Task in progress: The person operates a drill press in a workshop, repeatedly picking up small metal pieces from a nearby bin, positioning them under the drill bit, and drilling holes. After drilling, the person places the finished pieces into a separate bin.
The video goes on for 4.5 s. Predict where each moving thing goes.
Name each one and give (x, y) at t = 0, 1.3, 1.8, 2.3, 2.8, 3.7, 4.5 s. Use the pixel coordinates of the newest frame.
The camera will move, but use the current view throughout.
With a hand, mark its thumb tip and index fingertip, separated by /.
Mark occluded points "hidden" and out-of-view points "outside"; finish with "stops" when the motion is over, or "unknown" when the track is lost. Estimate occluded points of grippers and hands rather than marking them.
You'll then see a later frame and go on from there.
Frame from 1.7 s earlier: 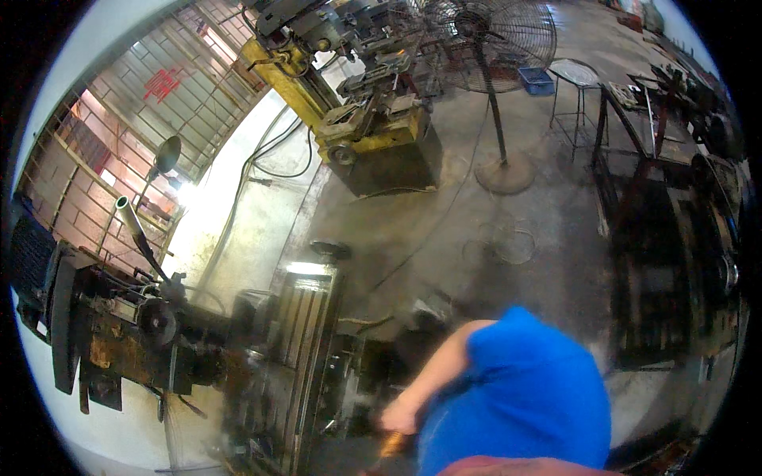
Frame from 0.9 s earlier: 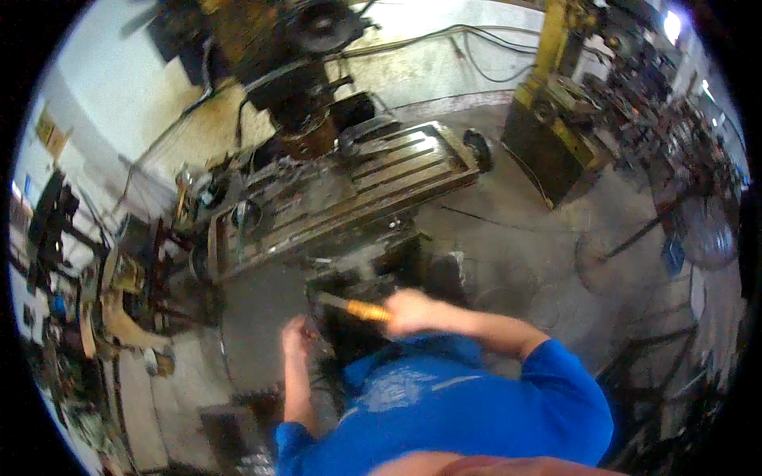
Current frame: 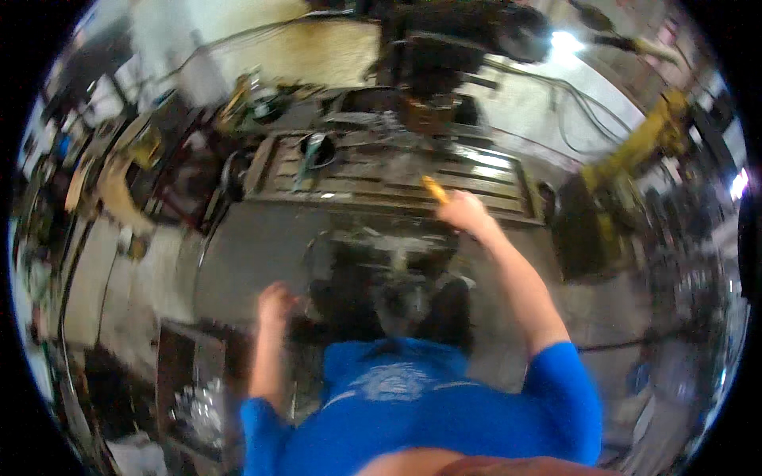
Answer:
orange air blow gun: (436, 190) (383, 288) (387, 285) (376, 304) (435, 277) (461, 197) (452, 226)
small metal block: (294, 302) (221, 365) hidden hidden hidden hidden hidden
small metal block: hidden hidden (195, 352) (244, 272) (358, 219) (402, 164) (408, 148)
left hand: (287, 288)/(288, 281) (228, 371)/(221, 372) (189, 356)/(190, 350) (229, 275)/(237, 262) (357, 210)/(358, 212) (405, 172)/(403, 159) (411, 158)/(410, 145)
right hand: (447, 211)/(455, 210) (415, 300)/(409, 296) (418, 300)/(410, 295) (408, 320)/(396, 308) (454, 301)/(460, 295) (465, 223)/(470, 222) (455, 243)/(457, 243)

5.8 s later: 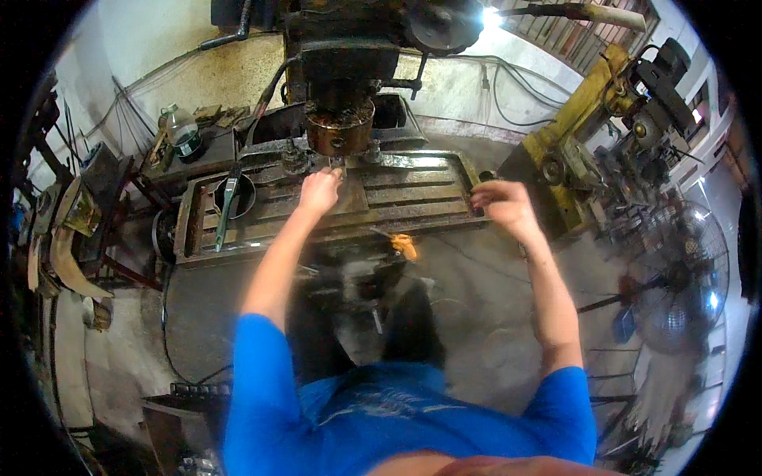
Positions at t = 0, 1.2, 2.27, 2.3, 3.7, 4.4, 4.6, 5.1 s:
drill press feed lever: (589, 13) (559, 111) (553, 127) (551, 123) (529, 128) (531, 134) (536, 131) (553, 126)
small metal block: (337, 171) (331, 168) (331, 170) (329, 171) (175, 432) hidden hidden hidden
left hand: (337, 184)/(336, 174) (335, 175)/(323, 172) (334, 177)/(324, 172) (333, 177)/(323, 172) (177, 429)/(165, 425) (203, 420)/(201, 412) (197, 414)/(194, 406) (198, 414)/(194, 407)
right hand: (491, 206)/(476, 193) (598, 161)/(595, 154) (573, 169)/(578, 168) (577, 165)/(582, 164) (552, 185)/(553, 179) (554, 180)/(552, 178) (558, 176)/(555, 173) (575, 159)/(571, 157)

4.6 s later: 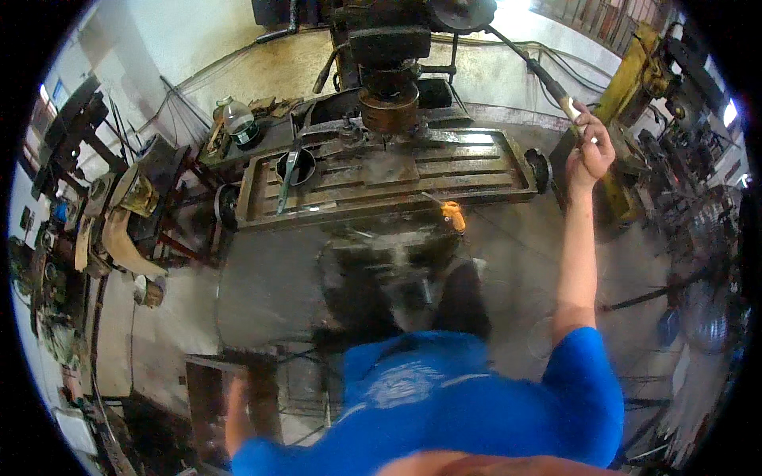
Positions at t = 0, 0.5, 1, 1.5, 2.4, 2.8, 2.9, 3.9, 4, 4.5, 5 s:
orange air blow gun: (452, 213) (452, 213) (452, 213) (452, 213) (440, 204) (417, 174) (420, 193) (454, 216) stops
drill press feed lever: (562, 99) (576, 93) (585, 38) (608, 5) (608, 5) (608, 5) (608, 5) (608, 5) (608, 5) (608, 5) (574, 78)
small metal block: hidden hidden (187, 380) (224, 260) (303, 282) (303, 261) (314, 251) (383, 158) (388, 148) stops
left hand: (240, 376)/(239, 369) (241, 377)/(238, 371) (193, 377)/(193, 371) (232, 271)/(224, 255) (302, 279)/(301, 276) (298, 260)/(300, 258) (308, 250)/(309, 248) (380, 168)/(379, 156) (386, 160)/(385, 151) (389, 152)/(379, 146) (389, 153)/(379, 150)
right hand: (586, 139)/(583, 137) (598, 121)/(594, 120) (634, 56)/(624, 48) (582, 135)/(578, 120) (460, 222)/(459, 215) (431, 194)/(438, 193) (440, 212)/(446, 211) (475, 230)/(474, 224) (488, 235)/(486, 226) (606, 82)/(600, 55) (623, 125)/(610, 95)

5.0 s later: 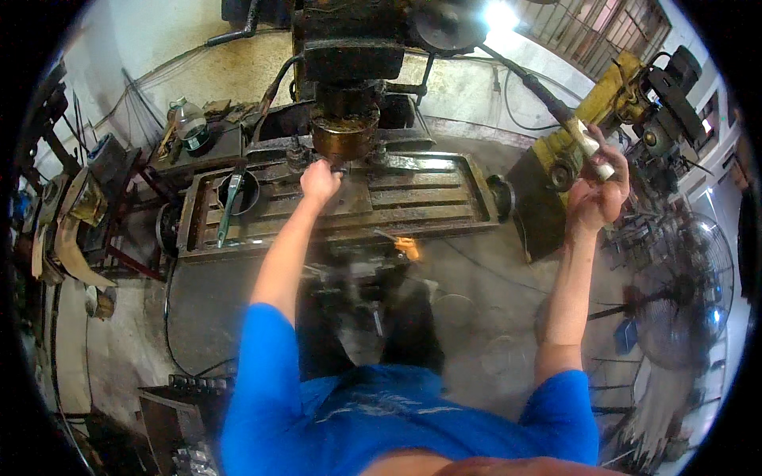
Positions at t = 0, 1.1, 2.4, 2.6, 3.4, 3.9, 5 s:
drill press feed lever: (573, 125) (561, 133) (565, 131) (563, 134) (543, 150) (542, 153) (580, 130)
green-handled brush: (229, 207) (229, 207) (314, 174) (309, 176) (322, 196) stops
left hand: (340, 176)/(329, 172) (332, 173)/(320, 163) (306, 182)/(304, 177) (305, 185)/(301, 179) (307, 209)/(308, 205) (311, 211)/(309, 202) (308, 211)/(303, 197)
right hand: (612, 178)/(602, 141) (588, 179)/(585, 152) (579, 177)/(582, 151) (576, 180)/(579, 155) (553, 197)/(555, 176) (551, 198)/(552, 177) (601, 138)/(592, 129)

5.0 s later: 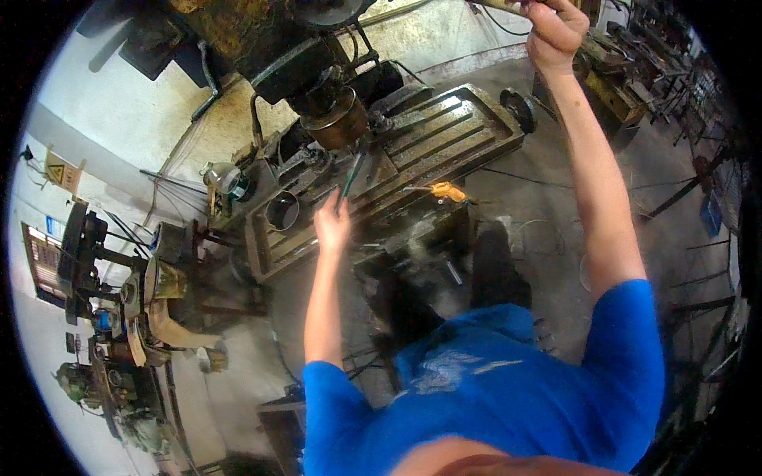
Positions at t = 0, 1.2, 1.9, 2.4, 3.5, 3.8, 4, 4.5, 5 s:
orange air blow gun: (446, 192) (446, 192) (454, 185) (444, 190) (410, 299) (408, 312) (411, 293) (412, 295) (410, 310)
drill press feed lever: (506, 5) hidden outside stops
green-handled brush: (350, 178) (292, 211) (280, 229) stops
small metal block: hidden hidden hidden (277, 386) (347, 315) (324, 352) (284, 438) hidden hidden
small metal block: hidden hidden hidden hidden hidden hidden hidden (307, 473) (275, 444)
left hand: (343, 199)/(334, 191) (294, 235)/(286, 223) (272, 268)/(265, 270) (281, 386)/(274, 381) (342, 322)/(338, 312) (324, 359)/(319, 349) (290, 436)/(280, 434) (308, 456)/(306, 455) (277, 444)/(273, 442)

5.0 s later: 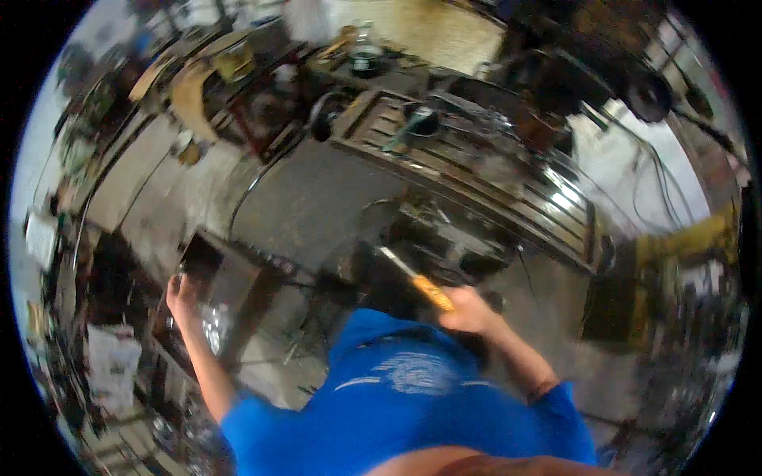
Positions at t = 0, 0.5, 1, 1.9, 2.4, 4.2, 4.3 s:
orange air blow gun: (431, 292) (469, 287) (536, 255) (514, 241) (522, 245) stops
drill press feed lever: (714, 131) (714, 131) (714, 131) (714, 131) (714, 131) (690, 206) (690, 206)
small metal block: (181, 274) (405, 208) (496, 157) (501, 157) (498, 148) stops
left hand: (183, 276)/(180, 270) (406, 201)/(404, 202) (497, 165)/(494, 153) (497, 164)/(500, 152) (497, 157)/(495, 142) (500, 158)/(493, 149) (498, 158)/(488, 150)
right hand: (444, 317)/(441, 302) (478, 315)/(482, 309) (532, 281)/(533, 280) (516, 253)/(517, 254) (703, 213)/(713, 191) (679, 258)/(685, 257) (679, 258)/(685, 256)

